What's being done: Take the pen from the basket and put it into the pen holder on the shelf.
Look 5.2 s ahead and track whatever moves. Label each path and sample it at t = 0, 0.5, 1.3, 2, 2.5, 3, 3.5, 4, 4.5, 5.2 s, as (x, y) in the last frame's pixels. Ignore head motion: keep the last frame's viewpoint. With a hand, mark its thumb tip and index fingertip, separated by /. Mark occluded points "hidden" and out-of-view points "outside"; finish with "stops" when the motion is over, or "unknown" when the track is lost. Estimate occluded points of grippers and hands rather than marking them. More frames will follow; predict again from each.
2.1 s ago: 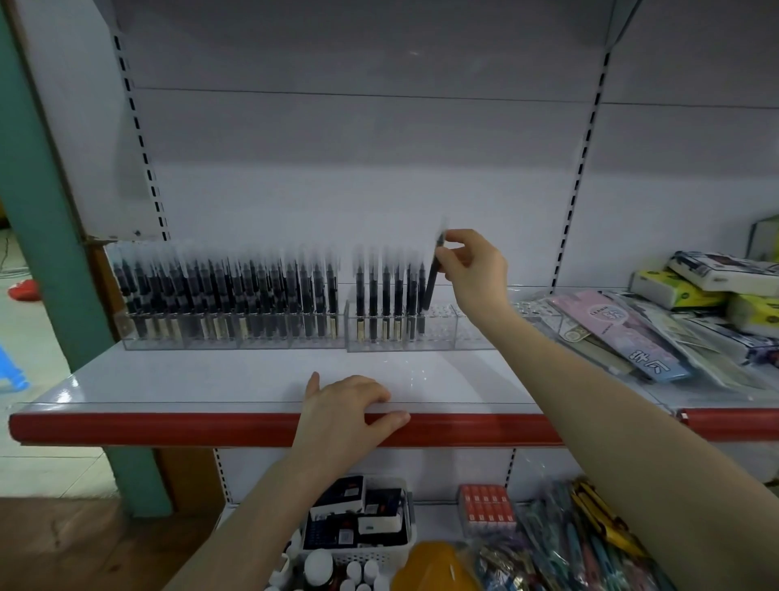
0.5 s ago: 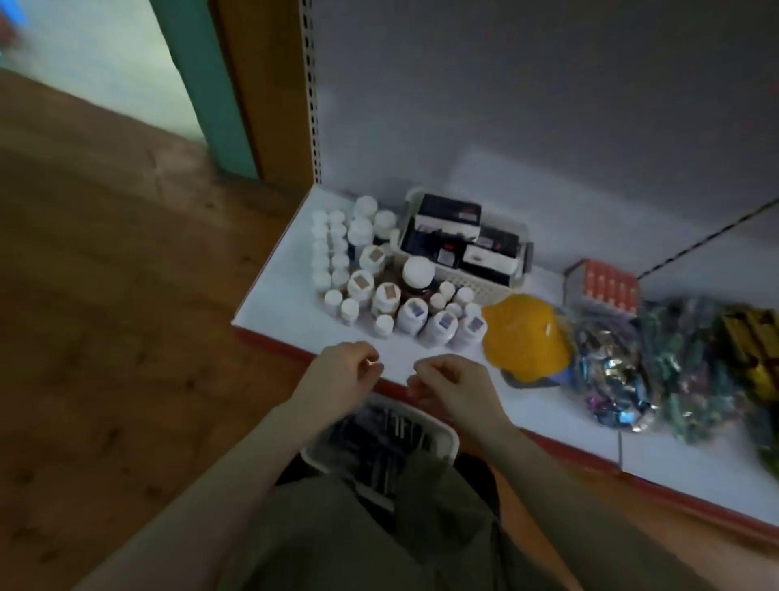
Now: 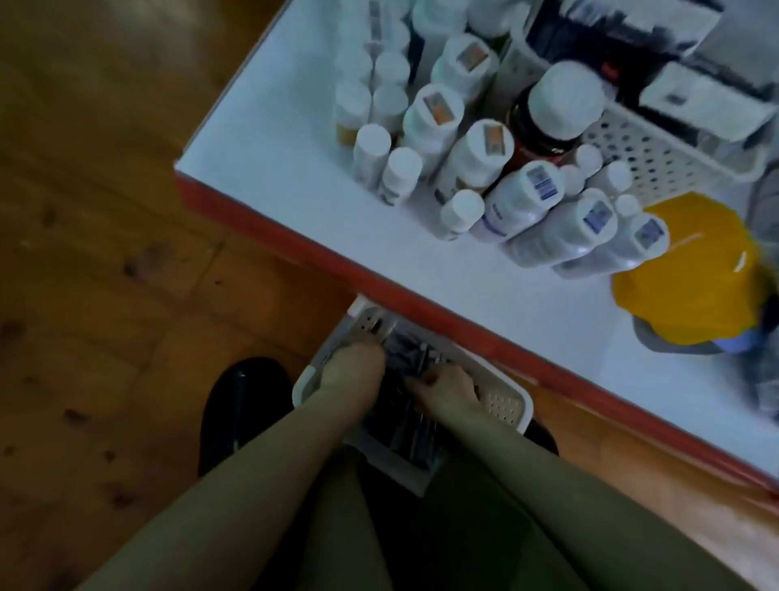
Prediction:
left hand: (341, 340)/(361, 359) (366, 355)/(364, 350) (466, 335)/(473, 350) unknown
right hand: (408, 377)/(418, 399) (415, 383)/(422, 402) (525, 349)/(522, 368) unknown

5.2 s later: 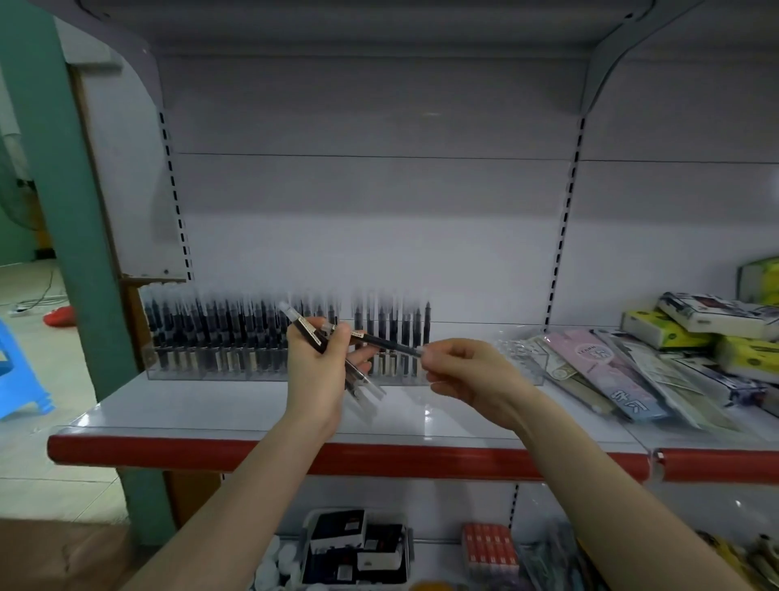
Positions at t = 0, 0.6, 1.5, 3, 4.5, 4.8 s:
bunch of black pens: (329, 347) (344, 357) (351, 360) hidden hidden hidden
black gel pen: (387, 345) (469, 317) (432, 318) hidden hidden hidden
black gel pen: hidden hidden hidden (325, 363) (369, 382) (381, 364)
left hand: (343, 324)/(330, 322) (355, 323)/(365, 319) (367, 340)/(351, 301) (347, 312)/(339, 326) (360, 337)/(349, 310) (350, 334)/(337, 320)
right hand: (419, 359)/(419, 355) (497, 295)/(498, 289) (440, 293)/(440, 284) (453, 327)/(455, 334) (429, 310)/(433, 310) (443, 316)/(440, 321)

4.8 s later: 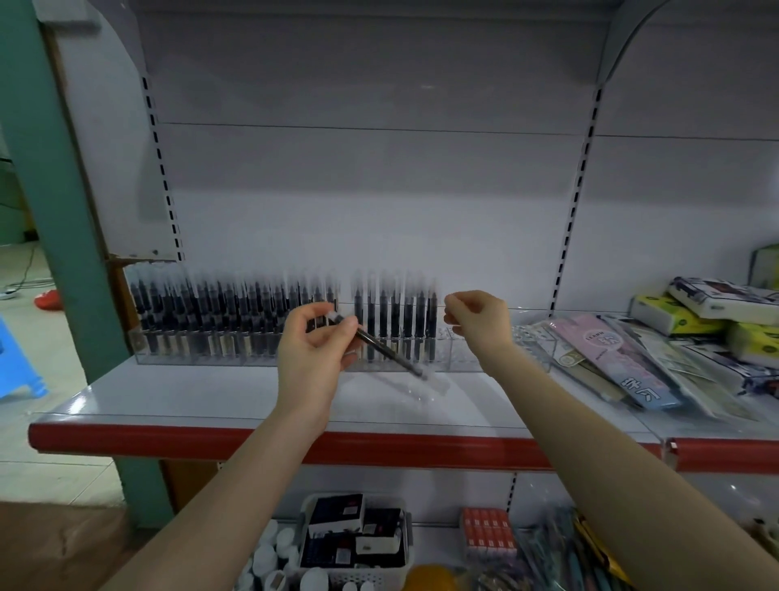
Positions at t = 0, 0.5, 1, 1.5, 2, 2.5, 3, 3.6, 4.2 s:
black gel pen: (383, 349) (416, 338) (479, 306) (449, 288) (445, 304) (442, 320) (432, 336) hidden hidden
left hand: (350, 317)/(337, 302) (394, 342)/(377, 343) (434, 430)/(408, 399) (431, 429)/(408, 404) (432, 429)/(407, 401) (431, 429)/(407, 399) (384, 431)/(381, 421) outside outside
right hand: (448, 299)/(444, 304) (442, 326)/(434, 330) (493, 285)/(493, 276) (459, 269)/(455, 259) (454, 283)/(449, 275) (449, 298)/(443, 291) (464, 306)/(454, 305) outside outside

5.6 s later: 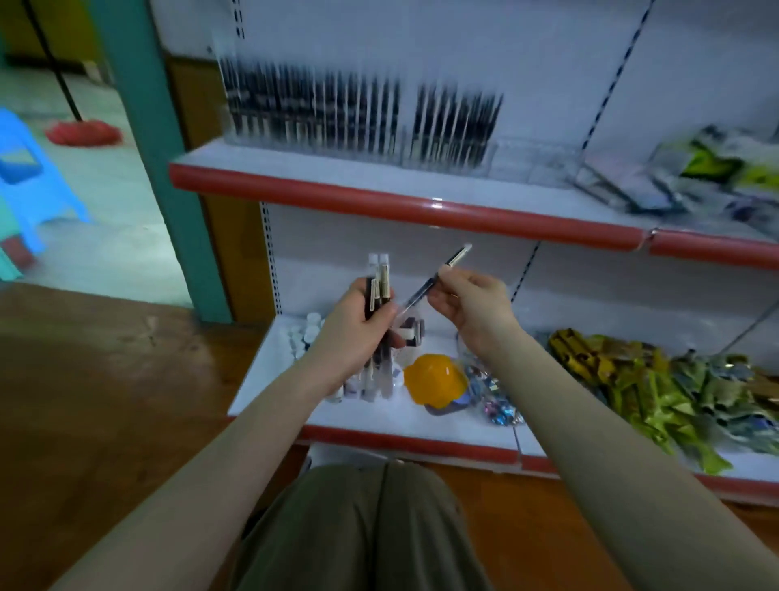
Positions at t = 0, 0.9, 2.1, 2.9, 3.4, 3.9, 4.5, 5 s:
black gel pen: (432, 280) (484, 166) (501, 106) (497, 118) hidden hidden hidden hidden
bunch of black pens: (377, 319) (451, 189) (442, 115) (439, 114) (415, 109) (425, 115) (432, 119) (435, 119)
black gel pen: hidden hidden hidden hidden (454, 114) (513, 105) (521, 97) (503, 108)
left hand: (395, 300)/(393, 290) (475, 160)/(475, 166) (457, 102)/(462, 80) (456, 104)/(456, 57) (421, 85)/(415, 73) (438, 87)/(429, 76) (449, 98)/(427, 55) (442, 90)/(435, 56)
right hand: (439, 270)/(438, 279) (494, 158)/(495, 150) (507, 103)/(501, 113) (505, 104)/(510, 104) (479, 135)/(483, 133) (554, 95)/(555, 93) (548, 66)/(546, 62) (519, 79)/(518, 76)

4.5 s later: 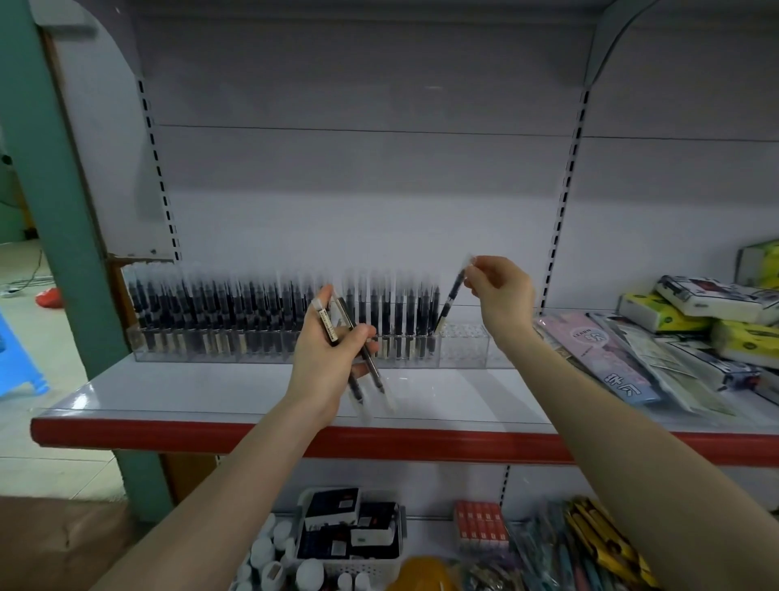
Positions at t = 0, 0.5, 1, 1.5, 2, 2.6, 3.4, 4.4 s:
black gel pen: (453, 296) (439, 303) (438, 304) (437, 306) (436, 314) hidden hidden hidden
black gel pen: hidden hidden hidden hidden hidden (437, 320) (453, 294) (447, 307)
black gel pen: hidden hidden hidden hidden hidden (352, 353) (396, 343) (428, 320)
left hand: (363, 323)/(335, 280) (356, 314)/(342, 283) (354, 317)/(342, 289) (354, 320)/(338, 291) (349, 317)/(334, 299) (366, 305)/(354, 300) (391, 291)/(401, 292) (400, 311)/(392, 312)
right hand: (474, 267)/(472, 261) (448, 277)/(448, 272) (447, 276)/(448, 271) (446, 278)/(444, 274) (450, 285)/(451, 283) (478, 319)/(482, 313) (470, 261)/(464, 259) (467, 326)/(458, 339)

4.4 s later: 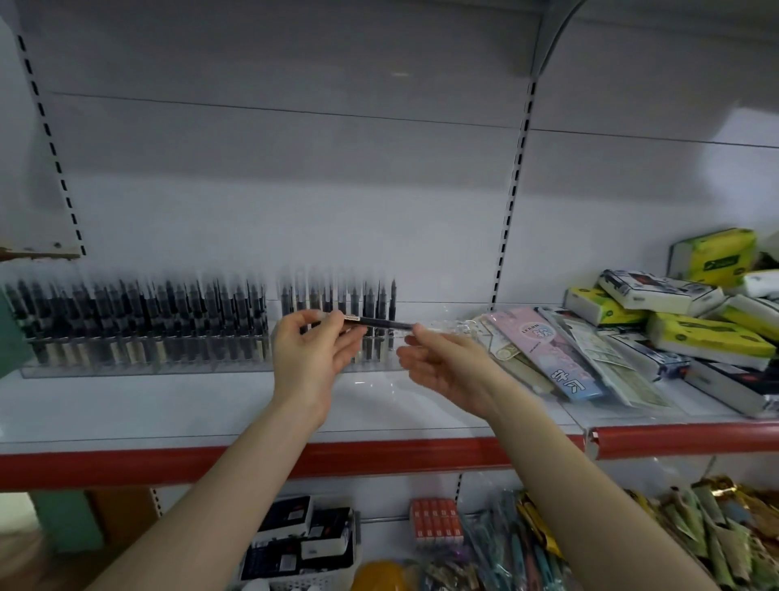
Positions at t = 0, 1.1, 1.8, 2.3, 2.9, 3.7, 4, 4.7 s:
black gel pen: (371, 322) (393, 309) (384, 324) hidden hidden hidden hidden hidden
black gel pen: hidden hidden hidden hidden hidden outside outside (200, 523)
bunch of black pens: hidden hidden hidden hidden hidden outside outside (134, 552)
left hand: (339, 312)/(329, 314) (400, 434)/(373, 408) (380, 426)/(364, 407) outside outside outside outside (158, 460)/(154, 475)
right hand: (413, 327)/(405, 341) (395, 287)/(397, 285) (395, 298)/(391, 299) outside outside outside outside (250, 576)/(250, 555)

